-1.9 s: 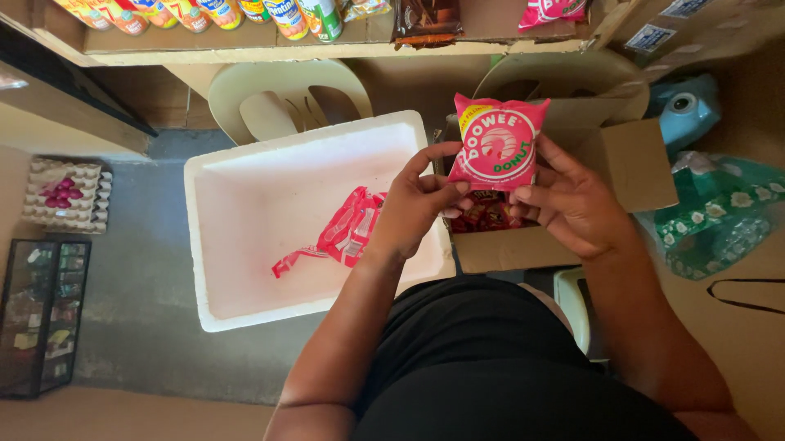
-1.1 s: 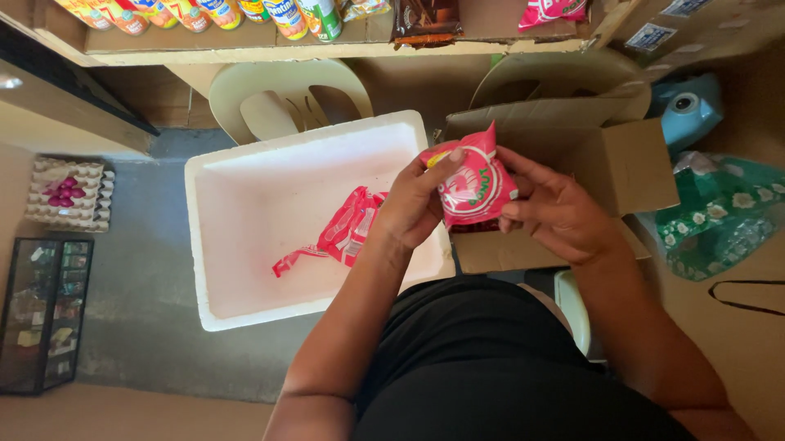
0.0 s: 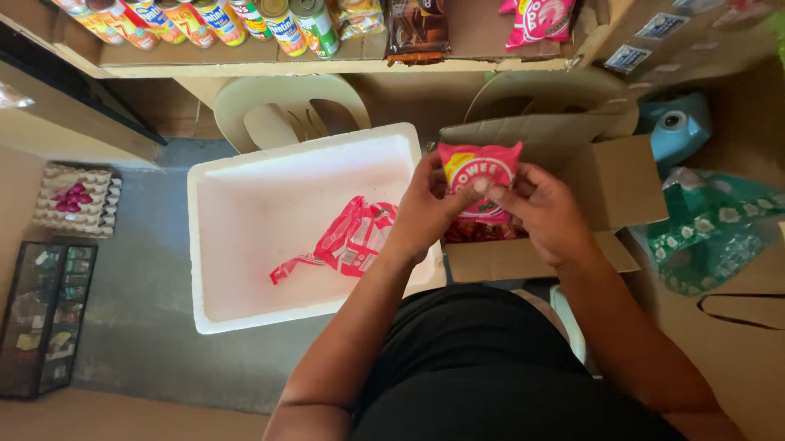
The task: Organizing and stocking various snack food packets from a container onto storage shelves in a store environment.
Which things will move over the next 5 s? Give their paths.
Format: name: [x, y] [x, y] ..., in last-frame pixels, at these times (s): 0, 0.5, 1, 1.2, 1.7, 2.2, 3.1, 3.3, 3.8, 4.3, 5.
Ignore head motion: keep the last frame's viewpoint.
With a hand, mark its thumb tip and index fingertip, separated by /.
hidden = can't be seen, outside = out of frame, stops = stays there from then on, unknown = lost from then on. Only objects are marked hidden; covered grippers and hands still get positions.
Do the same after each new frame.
pink Doowee donut packet: [478, 180] [502, 173] [477, 136] [469, 82] outside outside outside outside outside hidden hidden
pink Doowee donut packet: [541, 21] [541, 21] [541, 21] [541, 21] [541, 21] [541, 21] [541, 21] [541, 21] [534, 12] outside outside
left hand: [477, 183]/[457, 154] [499, 189]/[480, 168] [467, 146]/[445, 116] [456, 94]/[440, 63] outside outside outside outside outside outside outside
right hand: [495, 192]/[493, 172] [524, 179]/[519, 149] [501, 141]/[504, 114] [497, 89]/[504, 58] outside outside outside outside outside outside outside

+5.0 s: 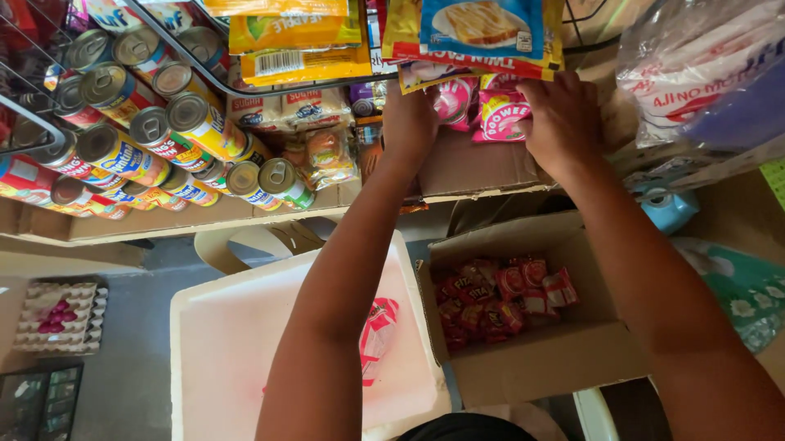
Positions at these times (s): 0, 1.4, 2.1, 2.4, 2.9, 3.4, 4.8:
brown Richoco chocolate wafer pack: [373, 153] [373, 153] [373, 153] [386, 156] [382, 165] [412, 189] [412, 189]
left hand: [434, 90]/[429, 72] [462, 101]/[471, 64] [454, 116]/[458, 63] [417, 181]/[385, 137] [410, 225]/[368, 186] [412, 243]/[364, 200] [502, 310]/[499, 292]
right hand: [517, 127]/[519, 90] [500, 131]/[508, 72] [498, 136]/[501, 68] [444, 175]/[460, 126] [398, 183]/[412, 147] [427, 158]/[437, 126] [527, 324]/[522, 304]

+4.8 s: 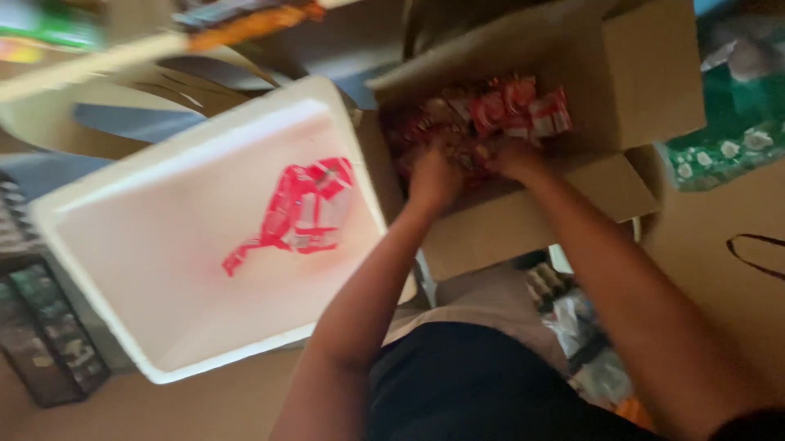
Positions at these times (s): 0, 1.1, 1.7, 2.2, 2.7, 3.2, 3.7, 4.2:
pink Doowee donut packet: hidden [443, 196] [373, 275] [338, 279] [365, 266] [359, 283] [340, 299] [344, 303]
left hand: [455, 164]/[451, 140] [414, 209]/[411, 172] [299, 251]/[333, 209] [309, 307]/[296, 246] [324, 308]/[309, 248] [333, 330]/[301, 280] [318, 319]/[312, 282] [320, 310]/[317, 288]
right hand: [491, 169]/[486, 145] [492, 214]/[514, 183] [392, 306]/[397, 298] [404, 300]/[394, 235] [390, 284]/[402, 222] [396, 283]/[409, 233] [377, 303]/[372, 258] [390, 287]/[385, 275]

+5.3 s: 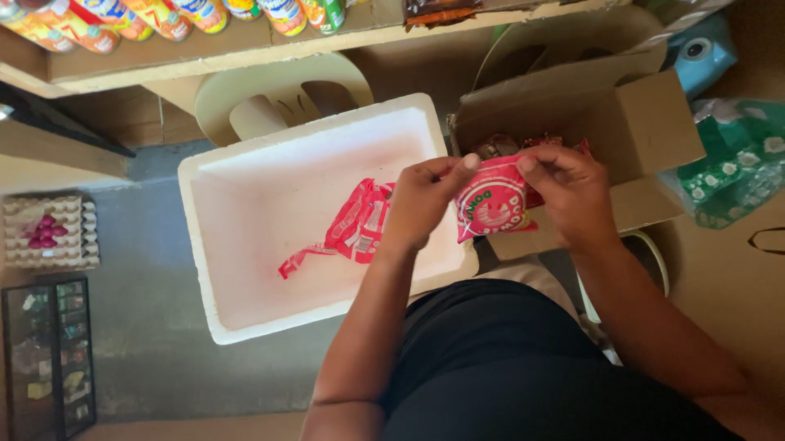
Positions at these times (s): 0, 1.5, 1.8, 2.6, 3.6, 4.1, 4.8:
pink Doowee donut packet: [493, 200] [480, 133] [484, 135] [497, 120] outside stops
left hand: [473, 161]/[476, 174] [474, 171]/[450, 136] [482, 183]/[462, 137] [489, 159]/[459, 111] outside outside outside
right hand: [525, 161]/[520, 157] [527, 161]/[521, 147] [528, 163]/[524, 150] [520, 132]/[519, 109] outside outside outside

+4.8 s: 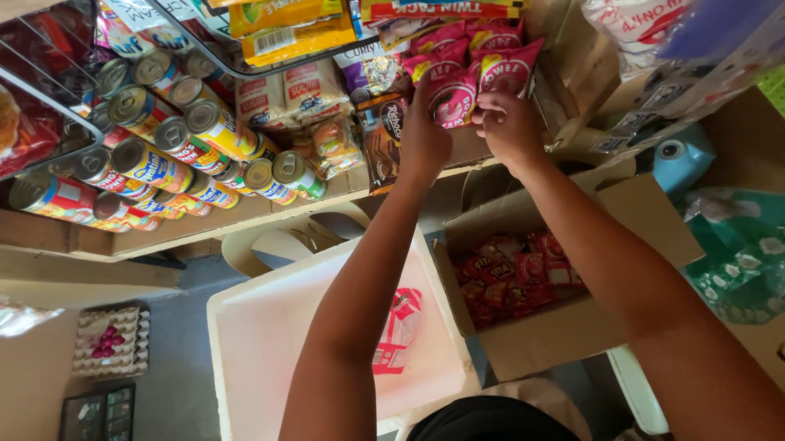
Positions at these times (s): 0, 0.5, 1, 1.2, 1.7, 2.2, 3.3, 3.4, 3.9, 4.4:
pink Doowee donut packet: hidden hidden hidden hidden hidden [514, 266] [522, 292] [537, 295] [572, 291] [567, 302]
left hand: [436, 126]/[429, 69] [450, 176]/[449, 143] [526, 269]/[535, 247] [520, 272]/[522, 255] [520, 268]/[522, 260] [500, 274]/[487, 260] [529, 294]/[517, 271] [543, 297]/[530, 268] [569, 277]/[562, 272] [554, 279]/[554, 287]
right hand: [487, 113]/[476, 96] [517, 140]/[514, 128] [571, 234]/[564, 225] [564, 261]/[560, 252] [533, 280]/[525, 265] [516, 266]/[517, 259] [552, 287]/[544, 270] [563, 281]/[554, 271] [596, 269]/[593, 260] [589, 280]/[590, 273]

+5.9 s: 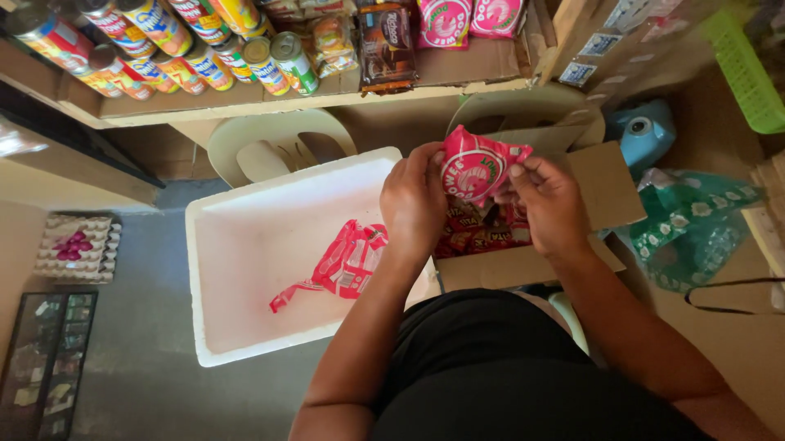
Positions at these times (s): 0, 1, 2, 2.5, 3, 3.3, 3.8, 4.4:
pink Doowee donut packet: [480, 167] [509, 169] [494, 187] [485, 188] [487, 189] [489, 188] [484, 193] [487, 198]
left hand: [438, 157]/[440, 148] [489, 180]/[468, 151] [480, 172]/[475, 164] [465, 170]/[464, 164] [468, 169]/[467, 170] [470, 171]/[468, 169] [458, 166]/[461, 177] [456, 167]/[464, 174]
right hand: [517, 170]/[512, 167] [506, 172]/[506, 150] [531, 153]/[525, 149] [526, 159]/[518, 154] [536, 156]/[525, 154] [537, 156]/[526, 155] [530, 161]/[519, 159] [523, 160]/[514, 161]

